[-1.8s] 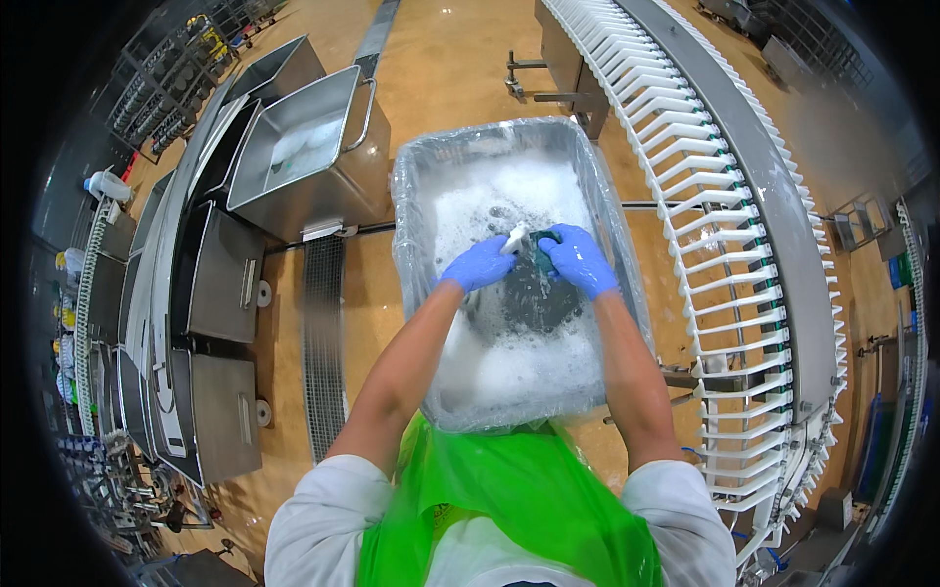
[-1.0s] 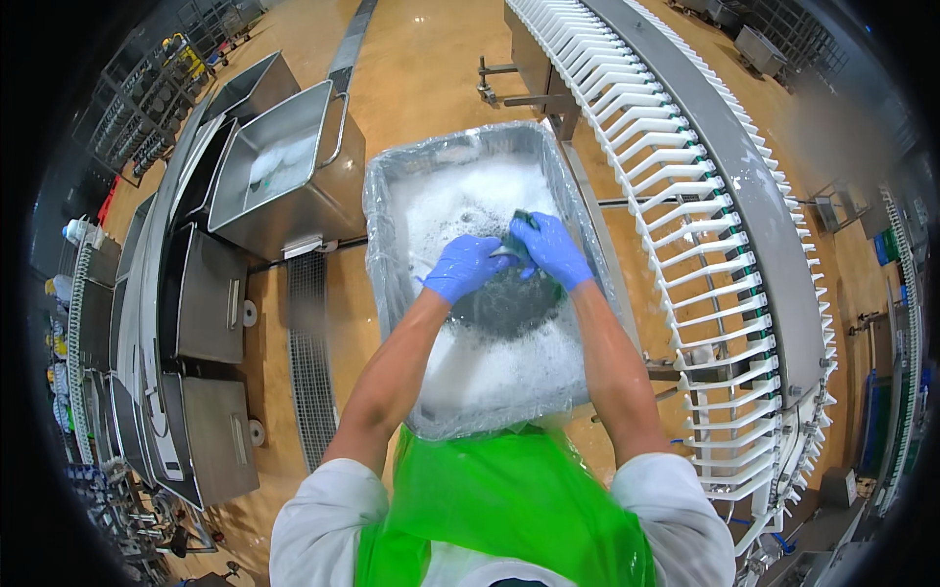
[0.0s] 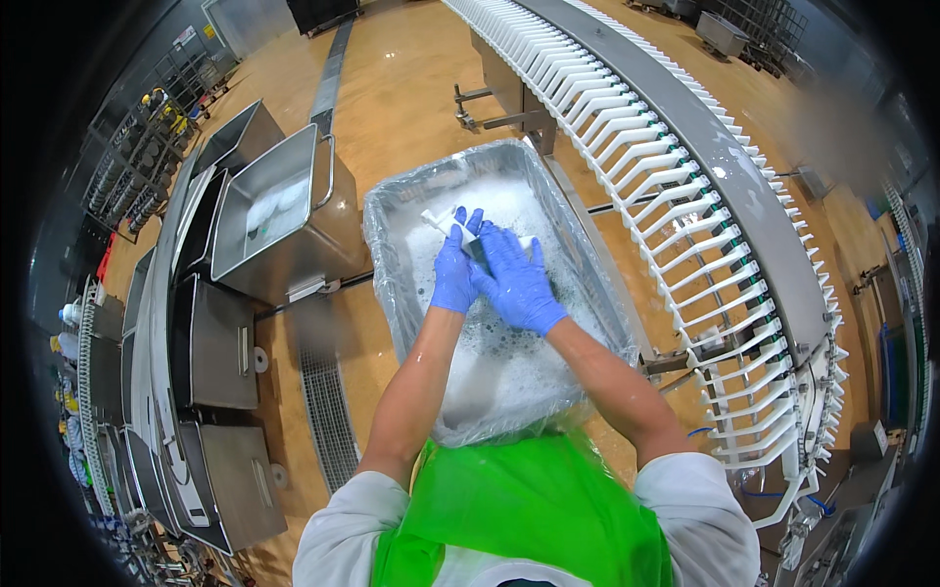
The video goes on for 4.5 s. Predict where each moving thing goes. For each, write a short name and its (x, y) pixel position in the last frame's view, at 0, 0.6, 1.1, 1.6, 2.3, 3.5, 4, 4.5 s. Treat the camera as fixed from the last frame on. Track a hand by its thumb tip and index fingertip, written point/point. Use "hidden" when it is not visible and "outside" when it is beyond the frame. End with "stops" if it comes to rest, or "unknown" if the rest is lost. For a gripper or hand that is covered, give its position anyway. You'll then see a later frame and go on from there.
green scouring pad: (480, 252) (506, 331) (604, 428) (696, 517) (764, 496) (674, 479) (616, 413) (566, 358)
white plastic conveyor hook: (467, 235) (474, 280) (490, 293) (745, 485) (768, 515) (781, 494) stops
left hand: (453, 224)/(464, 210) (454, 208)/(474, 244) (488, 221)/(504, 235) (751, 467)/(780, 417) (772, 503)/(775, 489) (458, 309)/(444, 308) (509, 318)/(497, 310) (495, 281)/(485, 276)
right hand: (482, 274)/(492, 229) (493, 340)/(503, 329) (488, 341)/(496, 341) (683, 501)/(714, 482) (756, 499)/(791, 486) (669, 503)/(674, 466) (558, 361)/(566, 357) (561, 358)/(576, 365)

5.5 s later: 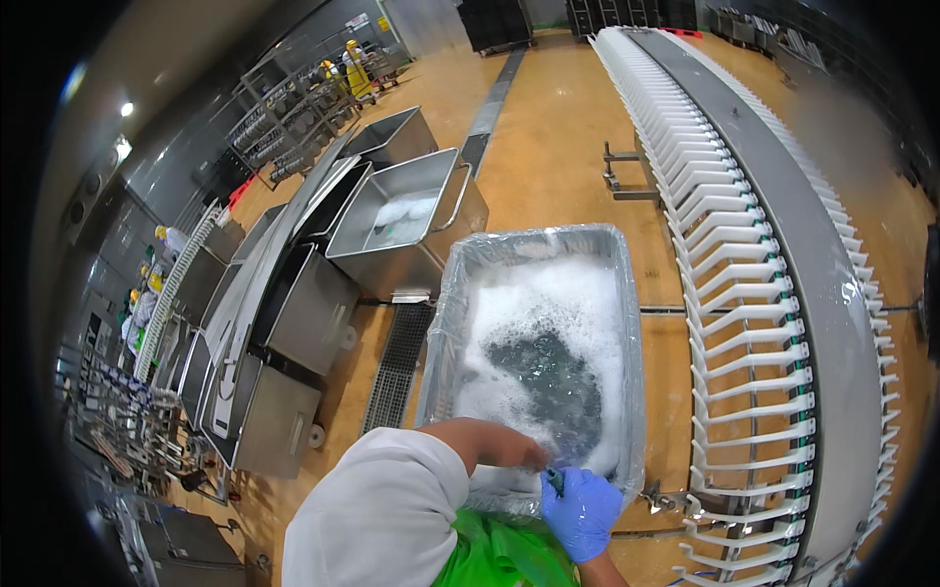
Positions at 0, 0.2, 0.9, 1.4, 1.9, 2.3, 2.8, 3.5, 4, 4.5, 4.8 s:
green scouring pad: (555, 480) (555, 484) (565, 395) hidden hidden hidden hidden hidden (559, 408) (550, 368) (543, 338)
white plastic conveyor hook: hidden hidden hidden (540, 357) (546, 368) (551, 378) (514, 346) (507, 339) (523, 341) (537, 342) (537, 379)
left hand: (543, 463)/(542, 451) (544, 469)/(544, 458) (569, 432)/(566, 440) (555, 384)/(548, 372) (524, 320)/(539, 316) (533, 320)/(551, 314) (509, 317)/(533, 316) (463, 298)/(491, 303) (523, 326)/(523, 343) (544, 357)/(553, 353) (520, 337)/(536, 339)
right hand: (549, 481)/(564, 488) (547, 483)/(565, 488) (554, 407)/(575, 393) (576, 372)/(574, 370) (529, 332)/(530, 328) (526, 341)/(527, 328) (501, 357)/(506, 324) (507, 365)/(513, 379) (556, 417)/(560, 401) (536, 348)/(539, 340) (528, 336)/(531, 335)

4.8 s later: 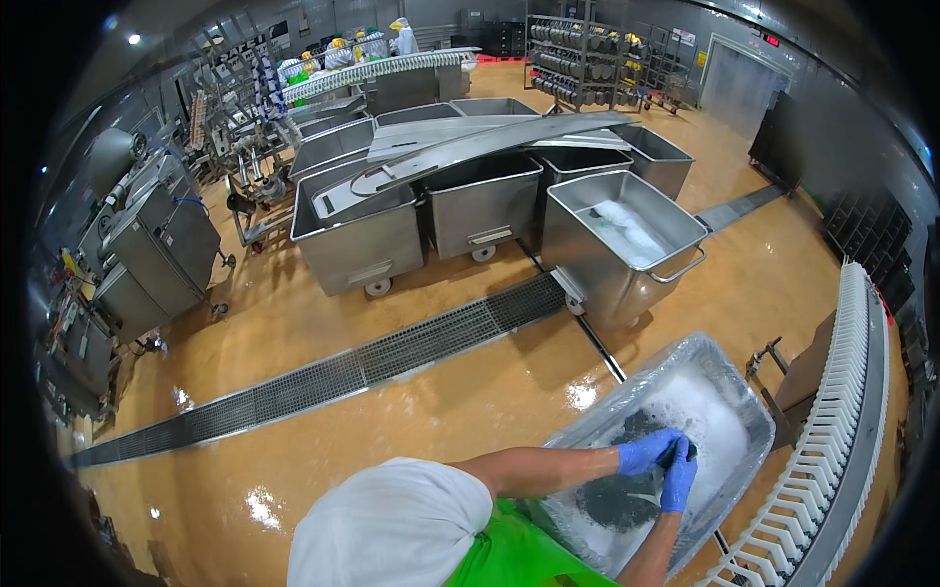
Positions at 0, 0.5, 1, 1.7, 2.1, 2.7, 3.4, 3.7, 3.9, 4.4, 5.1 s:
green scouring pad: (686, 451) (673, 450) (635, 478) hidden hidden hidden hidden hidden (660, 451) stops
white plastic conveyor hook: (660, 473) (654, 453) (644, 468) (631, 463) (671, 442) hidden hidden (655, 449) (663, 432) (667, 439) (677, 438)
left hand: (682, 438)/(688, 449) (682, 397)/(678, 423) (681, 413)/(685, 424) (681, 419)/(674, 424) (682, 391)/(684, 412) (677, 432)/(673, 425) (688, 418)/(697, 418) (682, 395)/(691, 403) (680, 379)/(671, 398) (679, 383)/(687, 407) (684, 401)/(685, 396)
right hand: (683, 441)/(679, 439) (671, 449)/(665, 442) (679, 441)/(665, 431) (646, 442)/(632, 443) (704, 445)/(691, 452) (648, 485)/(656, 486) (676, 437)/(673, 429) (665, 438)/(664, 432) (673, 442)/(662, 448) (693, 451)/(687, 451) (654, 456)/(654, 453)

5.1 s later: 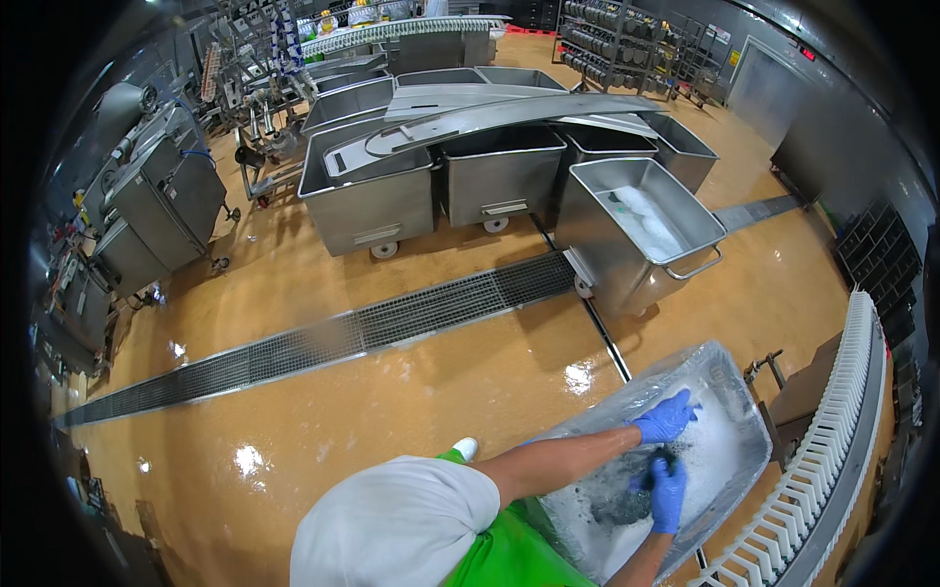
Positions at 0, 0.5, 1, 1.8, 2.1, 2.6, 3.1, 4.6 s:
green scouring pad: (662, 461) (691, 462) (681, 467) (704, 465) (698, 473) (692, 466) (662, 465) hidden
white plastic conveyor hook: (681, 449) (687, 449) (684, 431) (676, 449) (674, 447) (672, 455) (652, 434) (665, 465)
left hand: (695, 413)/(696, 407) (704, 440)/(712, 453) (694, 403)/(705, 420) (691, 383)/(696, 413) (691, 381)/(691, 412) (690, 383)/(690, 415) (673, 350)/(675, 393) (686, 430)/(686, 460)
right hand: (657, 464)/(657, 460) (690, 461)/(701, 455) (686, 466)/(703, 443) (706, 464)/(692, 467) (699, 468)/(690, 462) (695, 465)/(677, 464) (654, 473)/(660, 466) (697, 469)/(713, 472)

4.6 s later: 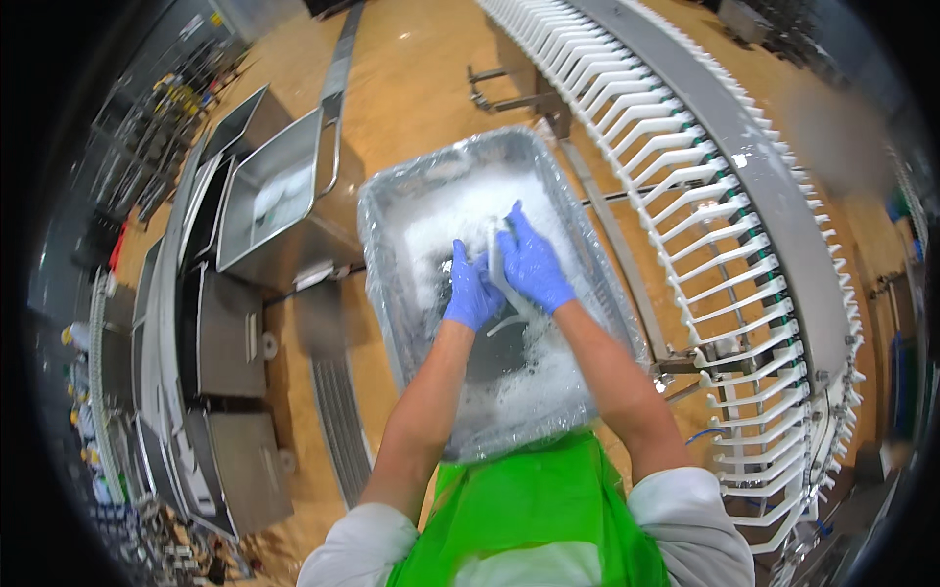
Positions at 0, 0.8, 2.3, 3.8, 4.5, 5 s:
green scouring pad: hidden hidden (548, 351) hidden (510, 310) (523, 316)
white plastic conveyor hook: (496, 271) (487, 239) (537, 282) hidden (528, 286) (521, 288)
left hand: (459, 242)/(501, 242) (501, 235)/(501, 241) (534, 345)/(544, 330) (563, 302)/(552, 292) (537, 285)/(543, 289) (540, 289)/(537, 298)
right hand: (505, 243)/(523, 216) (541, 311)/(548, 291) (552, 334)/(552, 345) (538, 320)/(538, 320) (535, 289)/(546, 290) (549, 301)/(552, 311)

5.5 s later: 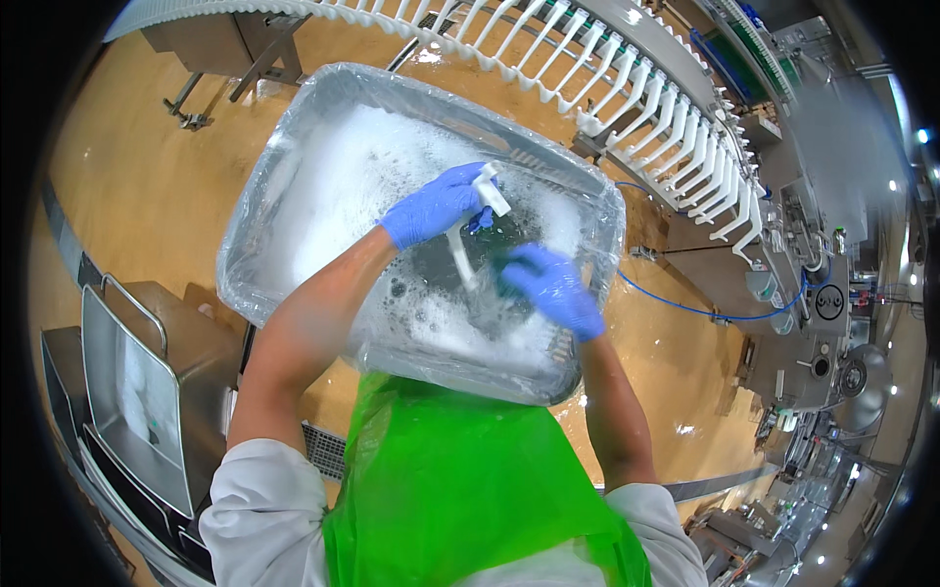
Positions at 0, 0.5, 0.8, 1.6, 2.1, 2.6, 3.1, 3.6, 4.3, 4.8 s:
green scouring pad: (508, 276) (514, 202) (519, 181) (522, 203) (530, 197) (586, 204) (532, 226) (548, 226) (570, 227) (553, 202)
white plastic conveyor hook: (457, 239) (444, 228) (451, 228) (440, 232) (461, 252) (464, 246) (466, 259) (457, 224) (465, 200) (478, 216)
left hand: (480, 201)/(493, 201) (487, 195)/(498, 203) (494, 207)/(494, 214) (498, 201)/(496, 202) (529, 207)/(531, 211) (520, 224)/(517, 229) (517, 222)/(507, 237) (477, 230)/(467, 221) (503, 208)/(498, 192) (514, 213)/(508, 211)
right hand: (509, 274)/(502, 260) (514, 184)/(495, 191) (508, 188)/(508, 192) (534, 167)/(506, 185) (550, 167)/(532, 182) (585, 187)/(571, 187) (527, 205)/(520, 206) (497, 277)/(498, 269) (568, 203)/(556, 206) (559, 168)/(544, 171)

